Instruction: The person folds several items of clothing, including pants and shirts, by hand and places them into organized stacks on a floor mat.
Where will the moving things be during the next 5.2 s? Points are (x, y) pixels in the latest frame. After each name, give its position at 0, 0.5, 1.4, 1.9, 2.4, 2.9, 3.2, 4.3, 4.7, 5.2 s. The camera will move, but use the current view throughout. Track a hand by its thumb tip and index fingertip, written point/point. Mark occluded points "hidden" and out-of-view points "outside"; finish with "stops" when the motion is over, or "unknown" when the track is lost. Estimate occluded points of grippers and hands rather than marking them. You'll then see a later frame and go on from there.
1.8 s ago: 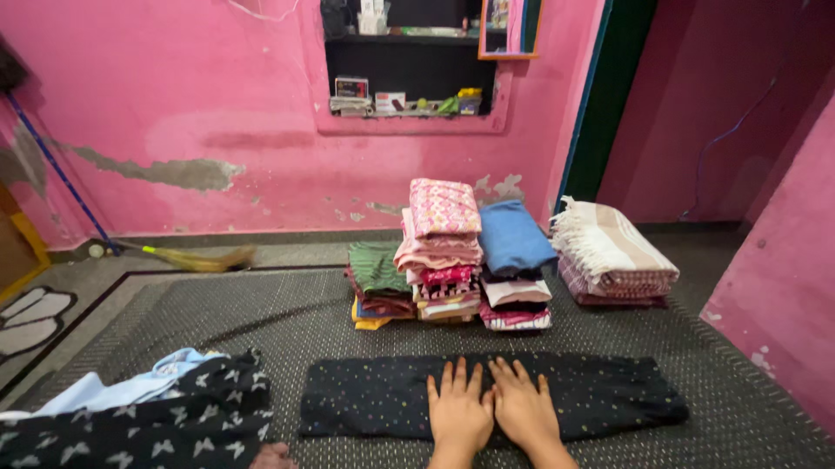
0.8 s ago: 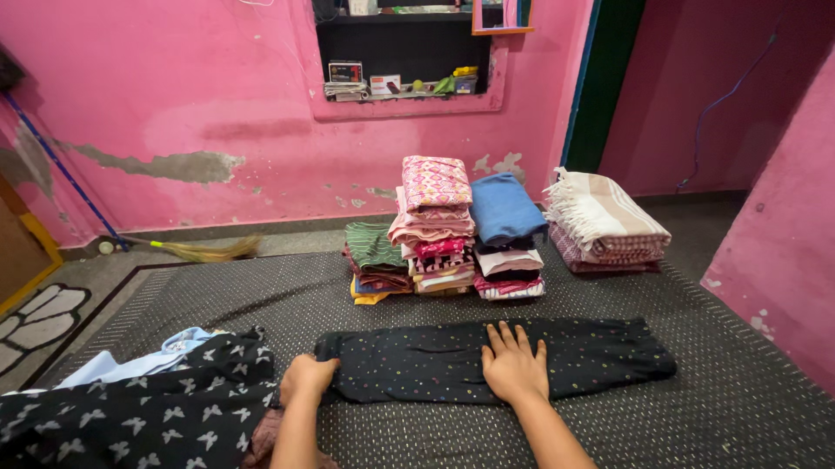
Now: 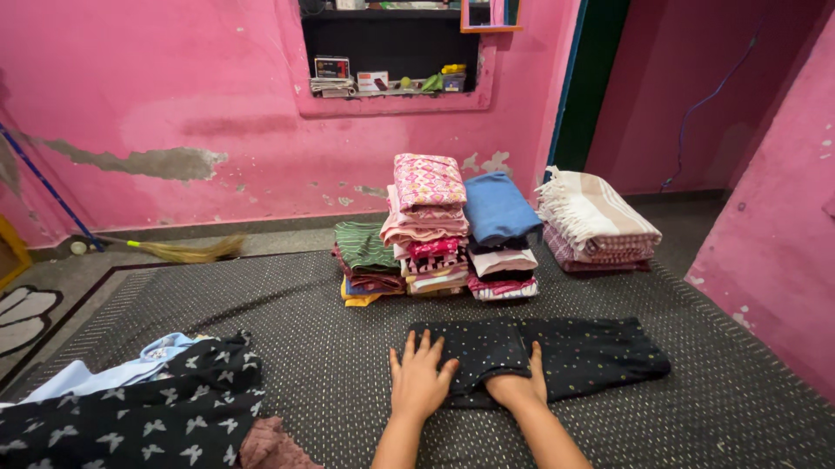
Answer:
black pants with small dots: (522, 360) (529, 362) (565, 350) (568, 354) (564, 354) (445, 368) (452, 366) (464, 370) (459, 365) (414, 372)
left hand: (454, 360)/(440, 336) (464, 370)/(441, 338) (522, 326)/(496, 291) (538, 360)/(512, 328) (502, 354)/(465, 339) (388, 346)/(360, 329) (436, 360)/(433, 335) (465, 376)/(452, 347) (472, 385)/(458, 346) (391, 358)/(391, 341)
right hand: (484, 369)/(486, 350) (515, 302)/(522, 286) (551, 305)/(507, 311) (541, 350)/(537, 328) (510, 318)/(507, 314) (394, 344)/(387, 343) (453, 346)/(445, 344) (495, 350)/(507, 340) (488, 349)/(503, 337) (422, 374)/(430, 363)

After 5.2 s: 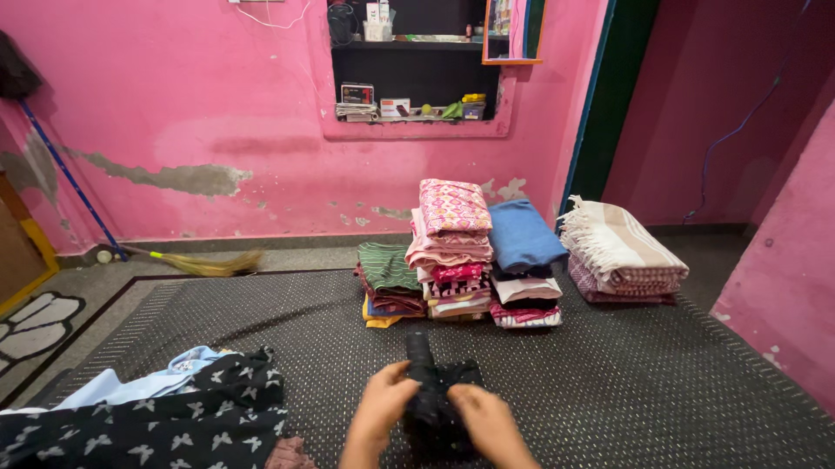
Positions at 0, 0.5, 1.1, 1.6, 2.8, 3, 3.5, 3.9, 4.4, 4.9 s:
black pants with small dots: (437, 397) (455, 387) (523, 242) (518, 220) (512, 241) (511, 224) stops
black butterfly-print pants: (163, 419) (163, 419) (163, 419) (163, 419) (163, 419) (163, 419) (163, 419) (163, 419) (220, 386) (433, 237)
left hand: (415, 382)/(413, 363) (446, 388)/(409, 373) (435, 295)/(468, 304) (420, 331)/(457, 329) (428, 328)/(459, 329) (428, 327)/(460, 328) (444, 337)/(459, 337) (341, 385)/(323, 372) (286, 243)/(283, 246) (303, 46)/(308, 51)
right hand: (446, 400)/(452, 388) (475, 385)/(491, 387) (538, 238)/(537, 241) (527, 210)/(530, 222) (498, 223)/(500, 213) (523, 184)/(536, 167) (489, 349)/(483, 347) (491, 365)/(480, 366) (454, 337)/(450, 346) (459, 326)/(454, 292)

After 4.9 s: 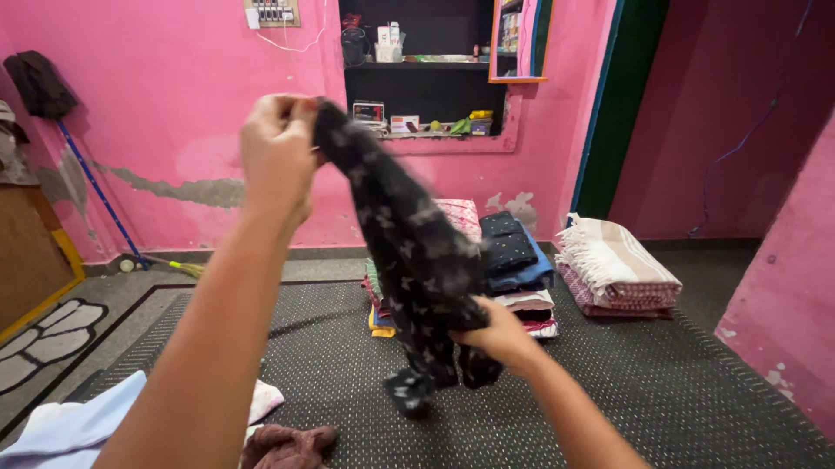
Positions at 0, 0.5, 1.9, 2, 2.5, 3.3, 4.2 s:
black butterfly-print pants: (420, 261) (490, 343) (468, 302) (465, 302) (441, 281) (464, 309) (496, 192)
left hand: (308, 99)/(313, 102) (476, 311)/(482, 241) (480, 121)/(482, 112) (455, 164)/(460, 133) (437, 154)/(452, 145) (526, 142)/(481, 155) (501, 30)/(498, 54)
right hand: (449, 339)/(446, 308) (491, 289)/(458, 253) (464, 186)/(486, 157) (468, 193)/(488, 167) (485, 283)/(485, 276) (485, 181)/(485, 170) (548, 284)/(564, 276)

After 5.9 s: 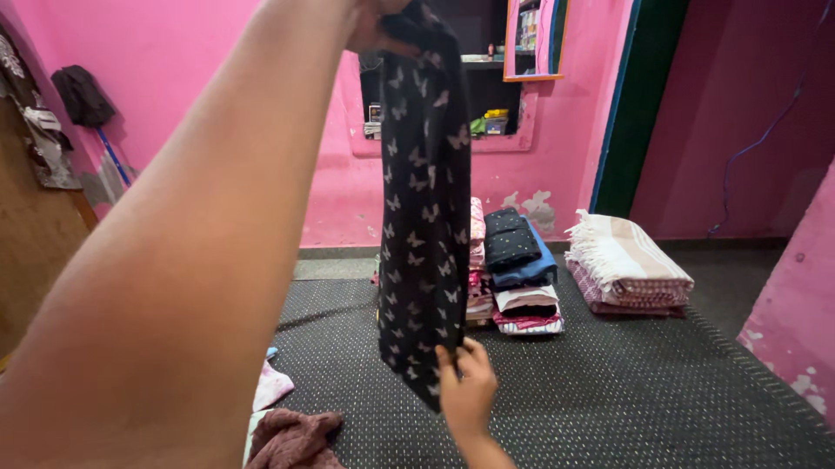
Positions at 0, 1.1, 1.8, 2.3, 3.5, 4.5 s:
black butterfly-print pants: (425, 215) (515, 397) (502, 396) (550, 389) (548, 399) (577, 399)
left hand: outside (392, 381)/(387, 365) (365, 387)/(349, 366) (505, 347)/(501, 321) (469, 407)/(456, 357) (559, 399)/(547, 365)
right hand: (439, 352)/(447, 349) (564, 380)/(562, 365) (581, 382)/(613, 364) (601, 369)/(614, 361) (515, 363)/(508, 362) (570, 367)/(570, 353)

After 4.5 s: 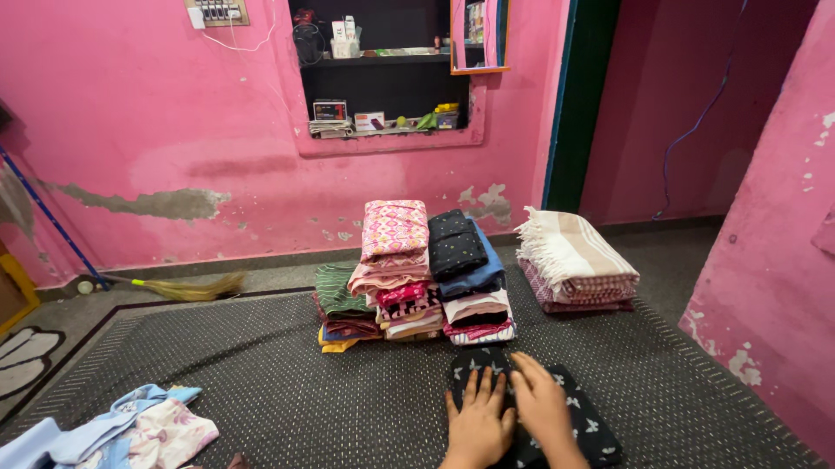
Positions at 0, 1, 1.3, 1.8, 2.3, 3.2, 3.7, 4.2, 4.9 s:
black butterfly-print pants: (528, 410) (567, 396) (527, 393) (444, 390) (411, 201) (427, 216) (398, 225) (399, 223) (389, 243)
left hand: (510, 413)/(497, 376) (527, 400)/(516, 396) (505, 386)/(499, 378) (463, 399)/(455, 377) (431, 383)/(448, 383) (436, 391)/(451, 389) (441, 394)/(454, 391) (437, 392)/(452, 390) (398, 425)/(395, 411)
right hand: (520, 377)/(521, 360) (576, 397)/(570, 388) (541, 389)/(532, 381) (489, 383)/(479, 384) (486, 187)/(477, 189) (481, 210)/(479, 206) (438, 224)/(443, 215) (439, 221)/(446, 212) (416, 388)/(422, 386)

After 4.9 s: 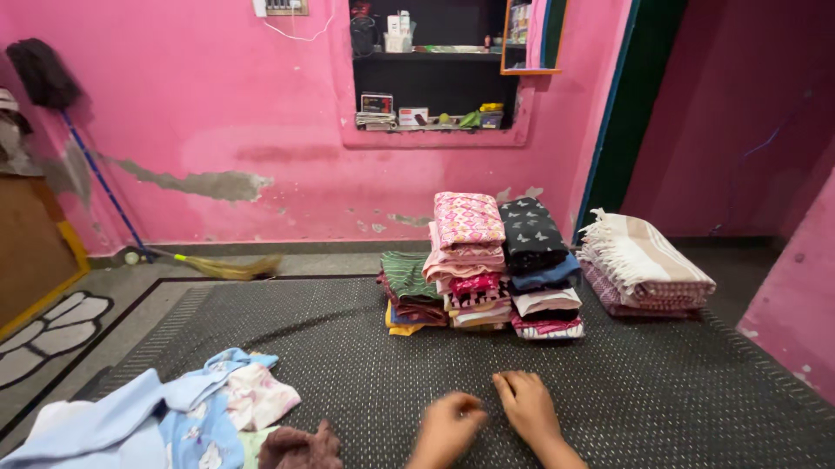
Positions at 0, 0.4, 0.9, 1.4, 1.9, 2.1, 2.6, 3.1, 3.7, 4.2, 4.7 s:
pale lavender baby pants: (111, 413) (65, 442) (81, 443) (361, 383) (413, 332) (445, 304) (593, 284) (510, 308) (512, 313) (560, 264) (641, 290)
blue baby top with rainbow heart: (202, 423) (202, 423) (185, 410) (439, 371) outside stops
left hand: (480, 414)/(473, 401) (175, 427)/(148, 405) (172, 343)/(162, 346) (354, 263)/(346, 251) (424, 197)/(447, 192) (423, 168)/(436, 127) (479, 219)/(467, 181) (483, 143)/(458, 148) (515, 164)/(533, 130) (543, 326)/(515, 308) (488, 368)/(481, 351)
right hand: (496, 379)/(499, 378) (489, 393)/(492, 390) (488, 394)/(491, 389) (491, 393)/(494, 389) (464, 371)/(466, 348) (527, 269)/(516, 274) (613, 113)/(602, 117) (592, 122)/(594, 104) (538, 173)/(537, 142) (577, 91)/(586, 55) (769, 141)/(798, 126)

